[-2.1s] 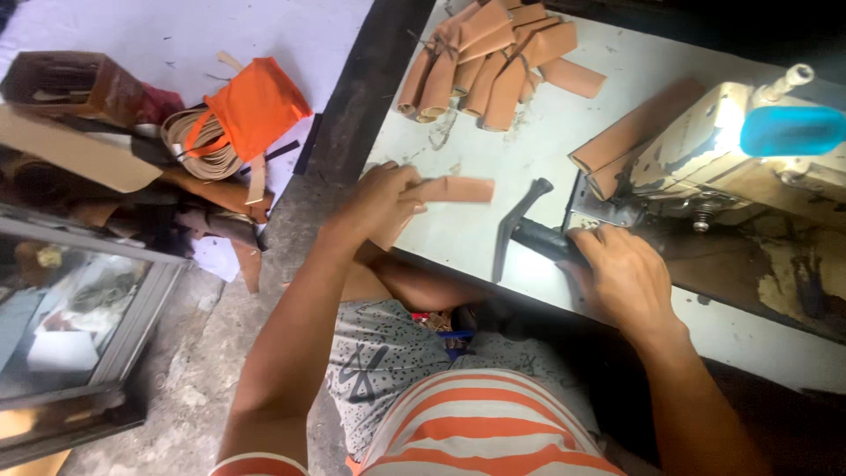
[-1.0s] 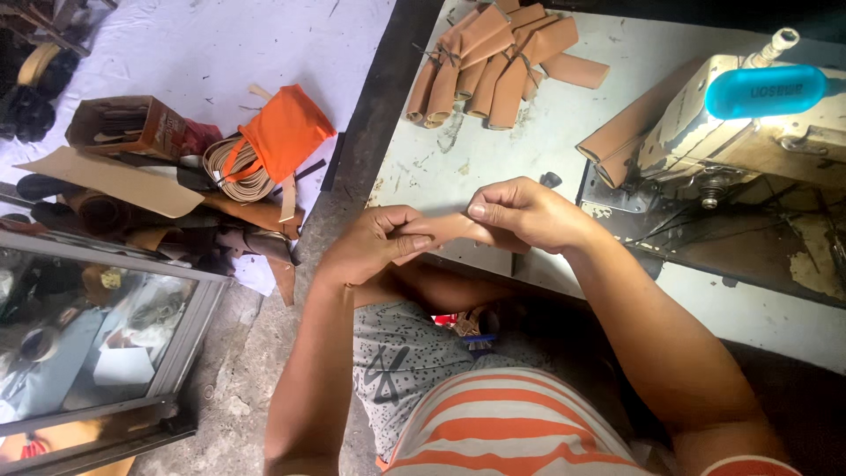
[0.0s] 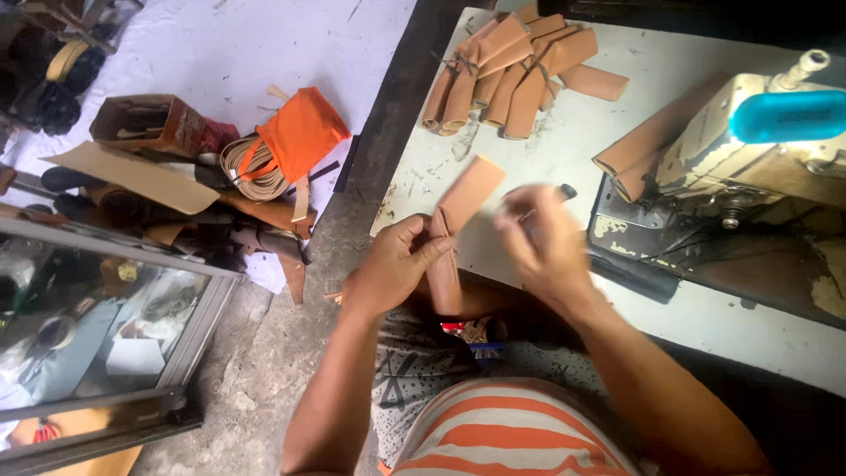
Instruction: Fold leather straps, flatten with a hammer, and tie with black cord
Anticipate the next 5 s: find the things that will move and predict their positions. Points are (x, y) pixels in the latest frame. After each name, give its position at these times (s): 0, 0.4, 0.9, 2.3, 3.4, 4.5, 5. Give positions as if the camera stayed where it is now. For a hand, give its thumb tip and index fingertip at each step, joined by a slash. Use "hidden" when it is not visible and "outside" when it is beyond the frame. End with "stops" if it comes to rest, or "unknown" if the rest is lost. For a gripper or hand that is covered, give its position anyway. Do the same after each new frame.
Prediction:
folded tan leather strap: (447, 227) (459, 245) (460, 243) (447, 212) (432, 232) (465, 248) (590, 282)
thin black cord: hidden hidden hidden hidden (679, 278) (707, 289) (681, 253)
left hand: (452, 236)/(451, 238) (455, 261)/(448, 258) (452, 256)/(450, 254) (466, 220)/(467, 233) (424, 238)/(432, 246) (462, 259)/(474, 259) (575, 286)/(587, 294)
right hand: (486, 233)/(489, 220) (476, 246)/(476, 225) (478, 242)/(473, 241) (477, 241)/(470, 223) (667, 298)/(665, 278) (753, 252)/(746, 247) (697, 252)/(692, 246)

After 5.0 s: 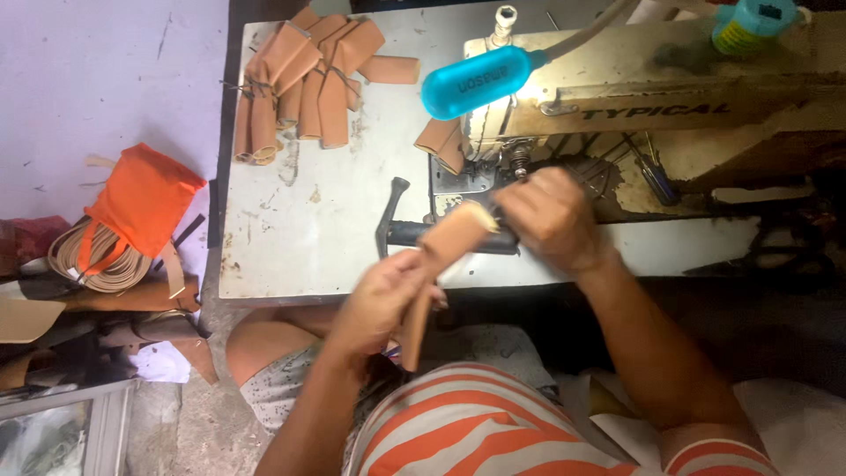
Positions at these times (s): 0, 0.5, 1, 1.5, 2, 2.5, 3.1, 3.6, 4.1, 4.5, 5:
folded tan leather strap: (434, 262) (300, 297) outside (184, 444) (87, 470) (167, 460) (205, 434) (260, 391) (274, 386) (266, 389) (277, 379)
thin black cord: (494, 208) (359, 236) (290, 322) (219, 409) (193, 411) (265, 377) (294, 364) (267, 395) (270, 387) (263, 390) (273, 379)
left hand: (421, 272)/(436, 273) (282, 299)/(300, 305) outside (191, 460)/(201, 455) outside/(123, 460) outside/(173, 464) (201, 451)/(217, 439) (212, 447)/(230, 437) (246, 422)/(257, 408) (230, 425)/(246, 413) (240, 421)/(252, 406)
right hand: (504, 203)/(501, 198) (474, 238)/(475, 230) (353, 264)/(369, 252) (257, 355)/(264, 351) (287, 361)/(292, 367) (331, 309)/(314, 286) (371, 329)/(361, 330) (322, 375)/(296, 349) (298, 387)/(292, 370) (300, 378)/(291, 369) (307, 368)/(310, 359)

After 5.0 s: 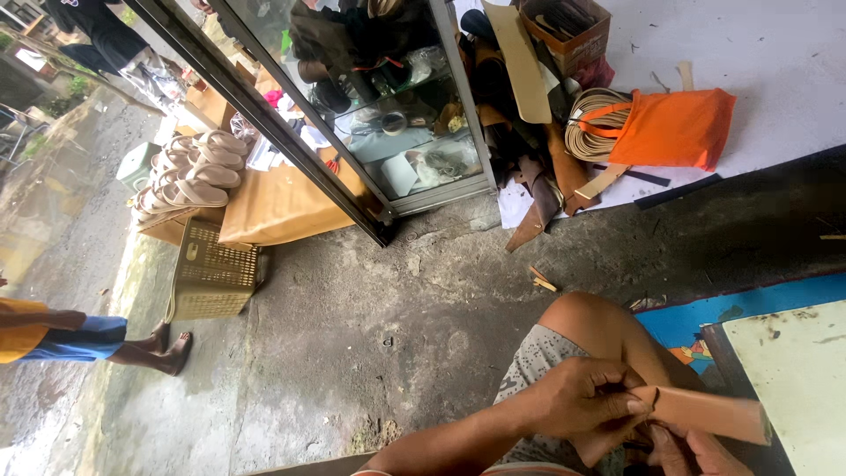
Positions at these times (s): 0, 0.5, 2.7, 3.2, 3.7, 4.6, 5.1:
folded tan leather strap: (657, 405) (639, 381) (704, 430) (705, 433) (708, 413) (834, 387) (831, 395)
thin black cord: (654, 399) (635, 385) (694, 418) (696, 420) (735, 412) (831, 393) (792, 386)
left hand: (641, 405)/(642, 401) (628, 384)/(627, 385) (675, 432)/(676, 419) (676, 436)/(678, 422) (666, 420)/(678, 413) (779, 386)/(778, 388) (792, 397)/(755, 390)

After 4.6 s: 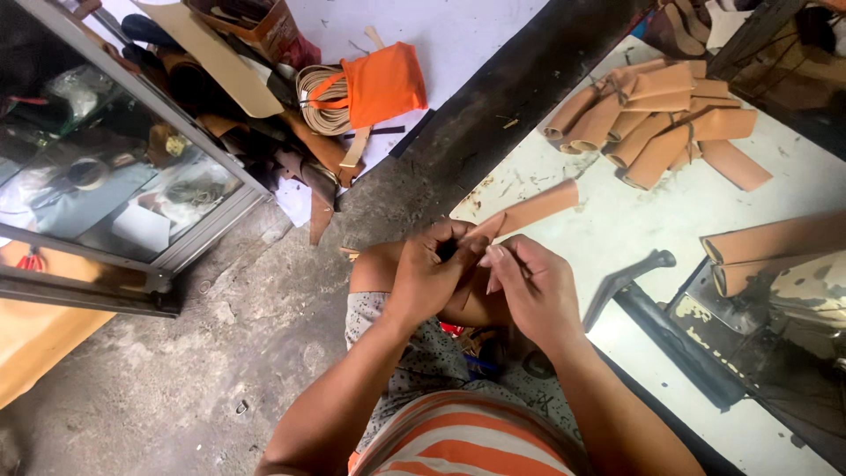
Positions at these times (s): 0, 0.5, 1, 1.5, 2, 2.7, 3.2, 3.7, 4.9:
folded tan leather strap: (502, 222) (505, 228) (472, 228) (512, 309) (514, 270) (528, 310) (515, 271) (521, 262) (522, 272)
thin black cord: (500, 227) (487, 236) (475, 238) (515, 283) (506, 272) (520, 300) (521, 251) (525, 243) (529, 244)
left hand: (480, 240)/(481, 242) (488, 243)/(478, 251) (450, 214)/(467, 231) (510, 278)/(506, 287) (509, 259)/(500, 268) (529, 281)/(518, 289) (513, 254)/(512, 253) (518, 235)/(515, 235) (534, 247)/(525, 243)
right hand: (492, 244)/(482, 265) (490, 240)/(500, 279) (514, 268)/(500, 275) (531, 250)/(533, 255) (496, 297)/(497, 291) (531, 268)/(528, 276) (534, 240)/(533, 243) (535, 255)/(542, 257) (542, 247)/(536, 247)

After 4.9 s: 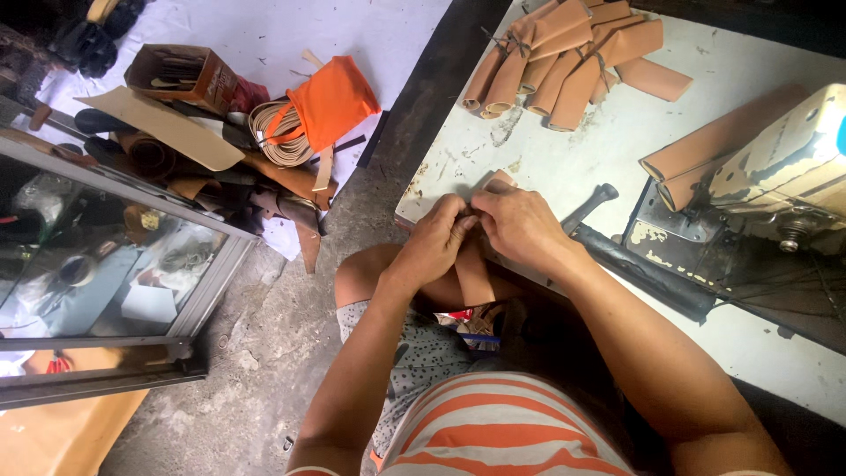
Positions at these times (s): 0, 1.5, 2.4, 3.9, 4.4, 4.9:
folded tan leather strap: (473, 245) (465, 243) (461, 244) (453, 238) (467, 218) (469, 219)
thin black cord: (472, 216) (460, 224) (458, 222) (448, 226) (457, 226) (464, 214)
left hand: (473, 218)/(467, 216) (456, 231)/(448, 243) (444, 229)/(448, 232) (434, 226)/(433, 227) (444, 213)/(444, 215) (461, 202)/(456, 200)
right hand: (487, 215)/(481, 216) (476, 223)/(464, 210) (475, 218)/(465, 213) (473, 227)/(473, 224) (474, 255)/(476, 249) (488, 234)/(483, 236)

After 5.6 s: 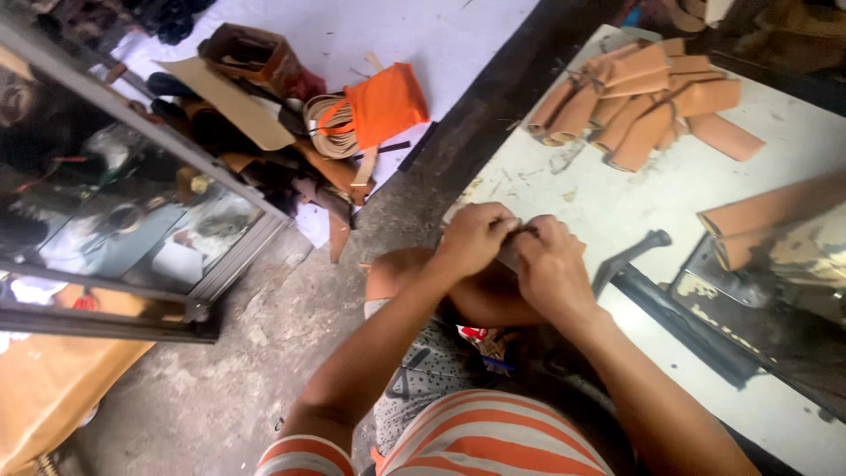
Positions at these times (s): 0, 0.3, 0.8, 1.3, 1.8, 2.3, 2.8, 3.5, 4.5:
folded tan leather strap: (513, 238) (511, 239) (511, 239) (519, 228) (510, 222) (515, 225) (518, 228) (522, 240) (559, 225)
thin black cord: (517, 229) (517, 227) (519, 225) (520, 222) (513, 217) (518, 222) (518, 226) (522, 233) (568, 226)
left hand: (511, 223)/(511, 224) (506, 233)/(514, 229) (501, 237)/(508, 231) (510, 225)/(514, 226) (497, 231)/(501, 227) (505, 223)/(509, 224) (509, 221)/(509, 224) (497, 238)/(495, 221) (538, 235)/(549, 218)
right hand: (520, 252)/(522, 252) (523, 241)/(522, 239) (527, 224)/(523, 221) (535, 231)/(528, 225) (530, 236)/(529, 238) (533, 228)/(530, 223) (531, 225)/(531, 223) (551, 239)/(549, 224) (573, 223)/(578, 228)

